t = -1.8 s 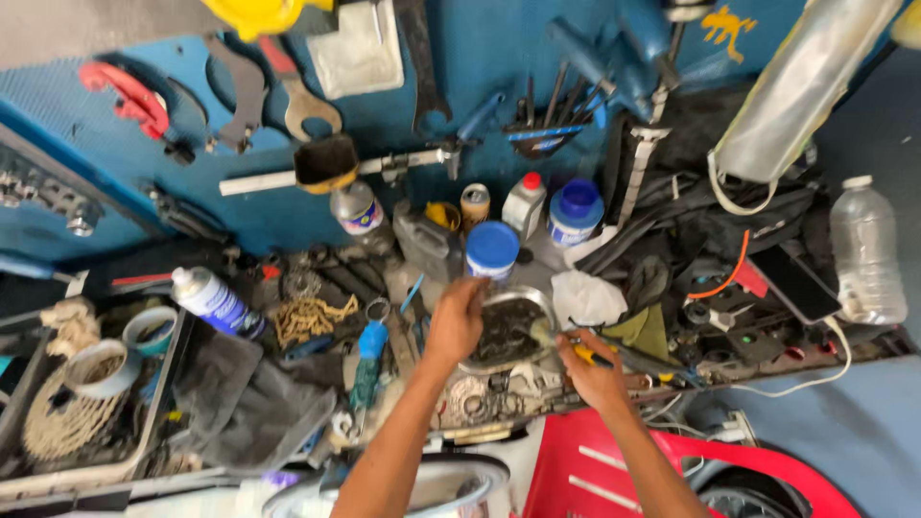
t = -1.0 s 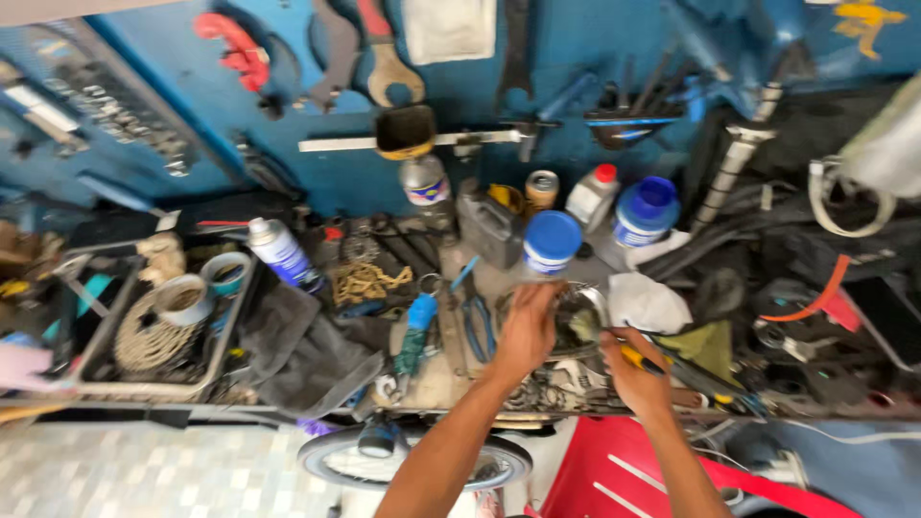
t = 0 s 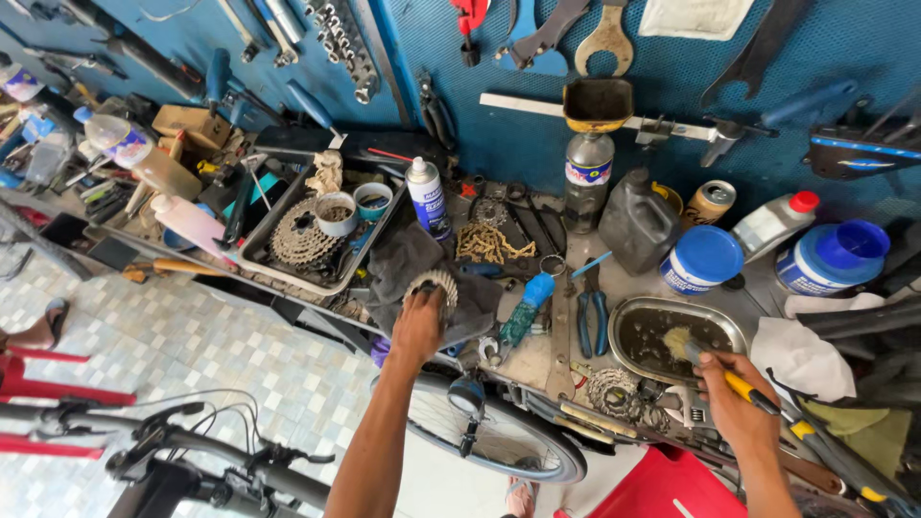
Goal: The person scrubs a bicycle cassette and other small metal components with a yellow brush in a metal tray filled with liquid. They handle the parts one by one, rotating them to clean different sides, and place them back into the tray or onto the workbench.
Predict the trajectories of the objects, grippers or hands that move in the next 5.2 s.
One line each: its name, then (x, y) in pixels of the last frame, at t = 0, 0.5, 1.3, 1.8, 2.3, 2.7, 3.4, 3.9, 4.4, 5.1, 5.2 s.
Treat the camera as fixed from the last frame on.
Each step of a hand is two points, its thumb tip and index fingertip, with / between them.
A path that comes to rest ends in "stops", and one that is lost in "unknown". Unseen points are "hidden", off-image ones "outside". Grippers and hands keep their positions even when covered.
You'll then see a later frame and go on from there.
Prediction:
yellow-handled brush: (724, 374) (733, 376) (759, 378) (732, 374) (777, 392) (760, 388) (755, 388) (747, 385) (750, 386) (751, 387) (763, 376)
small silver sprocket: hidden hidden hidden hidden hidden hidden (599, 355) (653, 321) (661, 330) (659, 331) (662, 340)
left hand: (439, 324)/(441, 285) (419, 275)/(389, 242) (399, 242)/(391, 265) (483, 236)/(457, 217) (616, 373)/(610, 360) (603, 373)/(599, 368) (585, 341)/(580, 336) (623, 318)/(625, 305) (648, 332)/(642, 320) (635, 333)/(638, 319) (641, 337)/(646, 324)
right hand: (705, 358)/(704, 359) (717, 362)/(720, 365) (738, 366)/(737, 367) (705, 376)/(724, 364) (743, 389)/(757, 379) (727, 385)/(741, 377) (723, 384)/(735, 378) (714, 379)/(727, 378) (717, 378)/(732, 380) (725, 381)/(738, 382) (725, 360)/(722, 360)

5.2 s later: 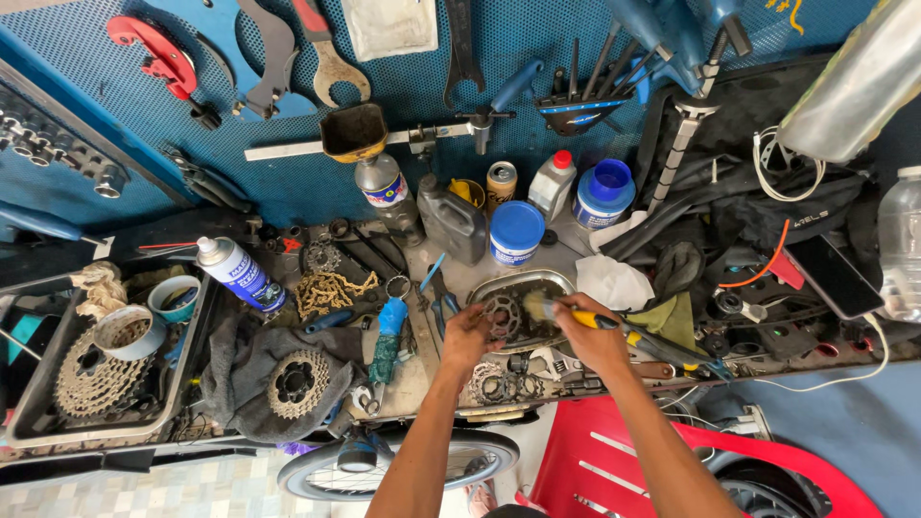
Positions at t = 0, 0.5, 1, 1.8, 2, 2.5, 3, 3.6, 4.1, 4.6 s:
yellow-handled brush: (576, 315) (548, 311) (568, 311) (554, 322) stops
small silver sprocket: (499, 318) (497, 307) (498, 297) (499, 318) stops
clear plastic bottle with purple label: (384, 191) (384, 191) (384, 191) (384, 191) (384, 191) (371, 189) (389, 199) (436, 275) stops
dirty yellow funnel: (353, 132) (353, 132) (353, 132) (353, 132) (353, 132) (337, 129) (435, 98) (569, 170) (588, 185) (593, 188)
left hand: (489, 317)/(490, 303) (494, 304)/(497, 295) (488, 296)/(493, 280) (475, 309)/(467, 304) (465, 309)/(448, 296) (403, 205)/(335, 174) (410, 219)/(369, 171) (441, 305)/(448, 248) (440, 312)/(461, 259) (435, 307)/(464, 263)
right hand: (552, 309)/(552, 309) (536, 310)/(537, 298) (546, 303)/(545, 298) (524, 279)/(521, 251) (429, 249)/(447, 195) (363, 162)/(361, 149) (448, 151)/(453, 129) (568, 216)/(582, 196) (584, 232)/(603, 210) (592, 235)/(609, 215)

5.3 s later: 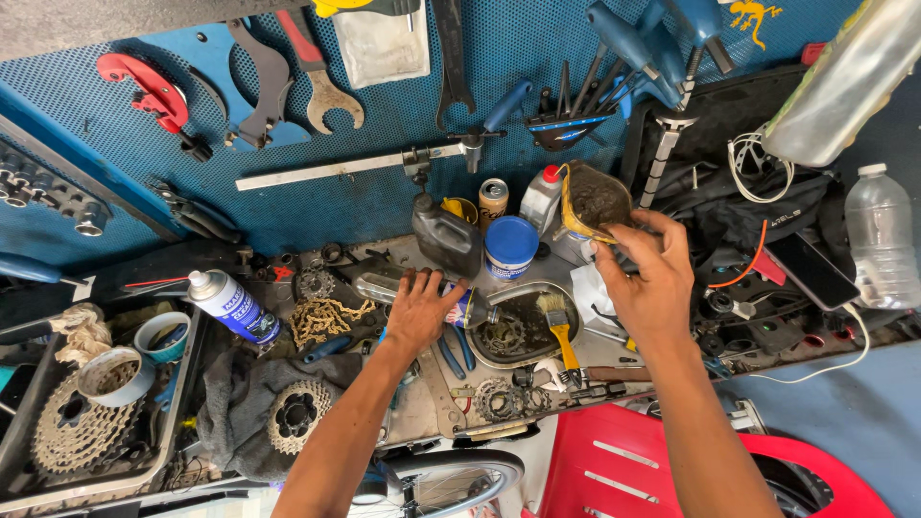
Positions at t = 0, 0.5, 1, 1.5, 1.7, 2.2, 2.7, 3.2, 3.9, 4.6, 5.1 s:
yellow-handled brush: (560, 331) (560, 331) (560, 331) (560, 331) (560, 331) (560, 331) (560, 331) (560, 331) (560, 331) (571, 308) (567, 320)
small silver sprocket: (502, 335) (502, 335) (502, 335) (502, 335) (502, 335) (502, 335) (502, 335) (502, 335) (502, 335) (509, 322) (495, 311)
clear plastic bottle with purple label: (437, 301) (437, 299) (437, 299) (437, 299) (437, 299) (438, 277) (441, 266) (357, 240) (386, 223) (391, 229) (391, 229)
dirty yellow funnel: (594, 201) (594, 203) (592, 205) (590, 206) (591, 207) (541, 221) (472, 216) (316, 195) (356, 172) stops
left hand: (438, 320)/(466, 279) (437, 318)/(466, 277) (436, 319)/(466, 277) (439, 315)/(466, 276) (437, 313)/(466, 276) (446, 306)/(447, 249) (450, 295)/(425, 236) (386, 245)/(331, 214) (415, 234)/(368, 209) (524, 344)/(510, 309) (478, 301)/(486, 301)
right hand: (597, 248)/(609, 226) (596, 250)/(609, 227) (592, 253)/(604, 229) (592, 253)/(603, 228) (593, 253)/(603, 230) (552, 261)/(559, 237) (488, 257)/(490, 234) (527, 260)/(551, 200) (585, 305)/(604, 262) (579, 318)/(581, 300) (553, 324)/(562, 315)

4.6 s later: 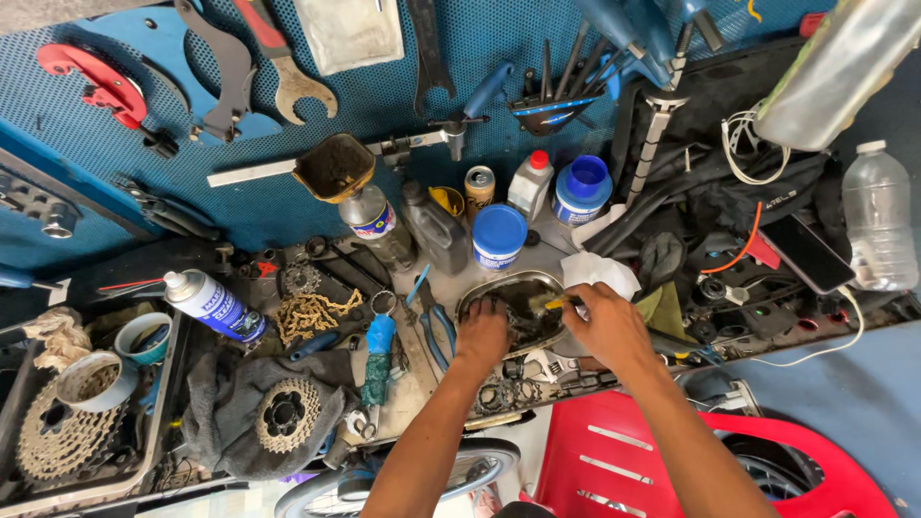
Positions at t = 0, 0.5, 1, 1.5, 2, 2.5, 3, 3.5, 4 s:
yellow-handled brush: (558, 304) (555, 316) (553, 307) (551, 308) (565, 308) (559, 313) (557, 325) (553, 327) (549, 332)
left hand: (514, 338)/(499, 302) (466, 295)/(475, 295) (481, 307)/(483, 294) (489, 309)/(494, 292) (483, 296)/(484, 282) (487, 307)/(481, 288) (487, 310)/(481, 296) (486, 309)/(485, 309) (495, 332)/(488, 293)
right hand: (568, 313)/(570, 294) (541, 319)/(551, 310) (533, 304)/(537, 303) (538, 299)/(540, 306) (547, 295)/(544, 304) (539, 312)/(536, 313) (538, 327)/(540, 324) (539, 329)/(543, 325) (539, 334)/(550, 320)

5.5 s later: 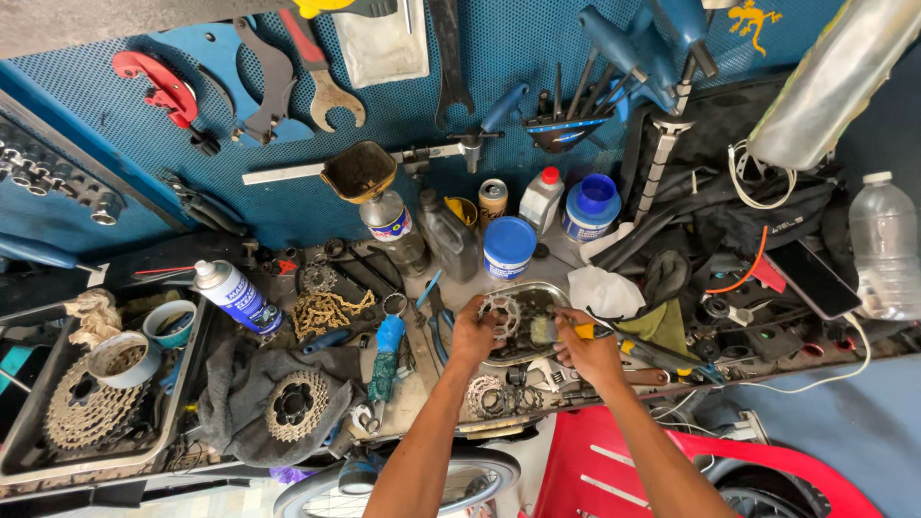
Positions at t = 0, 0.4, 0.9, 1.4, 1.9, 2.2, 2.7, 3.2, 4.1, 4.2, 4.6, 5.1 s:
yellow-handled brush: (573, 331) (571, 328) (565, 326) (555, 332) (565, 321) (572, 318) (556, 329) (551, 313) (553, 334) (557, 332) (569, 324) (545, 313)
left hand: (494, 313)/(491, 296) (494, 322)/(490, 299) (498, 316)/(495, 303) (494, 319)/(497, 313) (505, 327)/(502, 302) (499, 323)/(502, 303) (490, 314)/(495, 297) (497, 322)/(493, 301) (493, 309)/(494, 294) (492, 305)/(493, 293) (488, 310)/(486, 297) (489, 293)/(505, 293)
right hand: (559, 321)/(554, 314) (553, 319)/(549, 324) (547, 319)/(546, 328) (542, 331)/(541, 331) (546, 315)/(540, 318) (548, 305)/(545, 310) (541, 333)/(547, 322) (537, 300)/(532, 306) (535, 327)/(538, 327) (536, 325)/(536, 322) (551, 318)/(553, 326) (525, 310)/(526, 310)

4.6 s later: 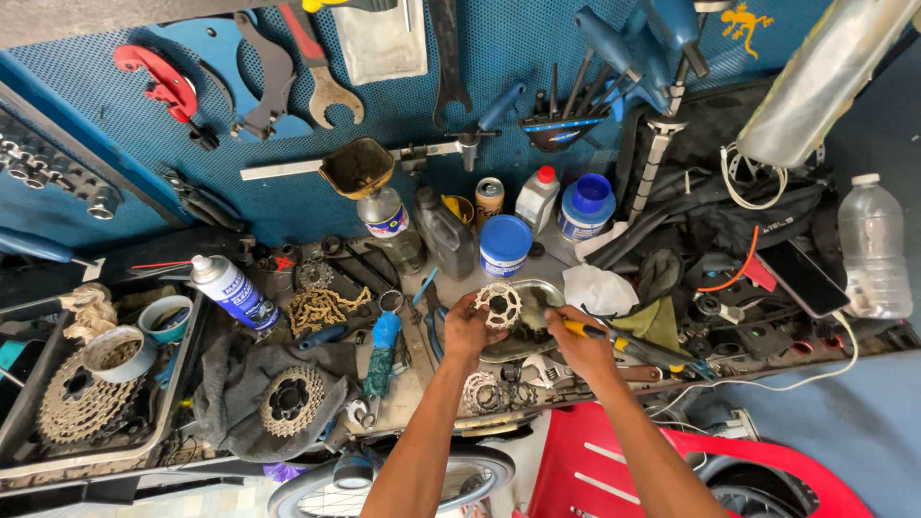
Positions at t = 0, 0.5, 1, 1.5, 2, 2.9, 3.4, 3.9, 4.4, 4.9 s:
yellow-handled brush: (566, 324) (542, 312) (555, 327) (542, 320) (561, 324) (554, 338) (553, 338) (563, 316) (550, 313) (563, 319)
small silver sprocket: (498, 305) (500, 312) (491, 315) (501, 325) (498, 316) (498, 310) (493, 318) (495, 315) (502, 313) (500, 305)
left hand: (485, 310)/(483, 296) (487, 292)/(502, 293) (488, 325)/(490, 303) (497, 322)/(501, 307) (495, 314)/(500, 296) (487, 308)/(495, 296) (484, 306)/(482, 307) (493, 327)/(490, 291) (503, 312)/(501, 301) (498, 303)/(501, 291)
right hand: (547, 317)/(550, 325) (522, 309)/(523, 309) (546, 333)/(552, 328) (525, 314)/(526, 310) (545, 318)/(548, 320) (535, 329)/(535, 329) (537, 334)/(537, 331) (548, 312)/(551, 312) (541, 301)/(537, 310) (556, 302)/(549, 311)

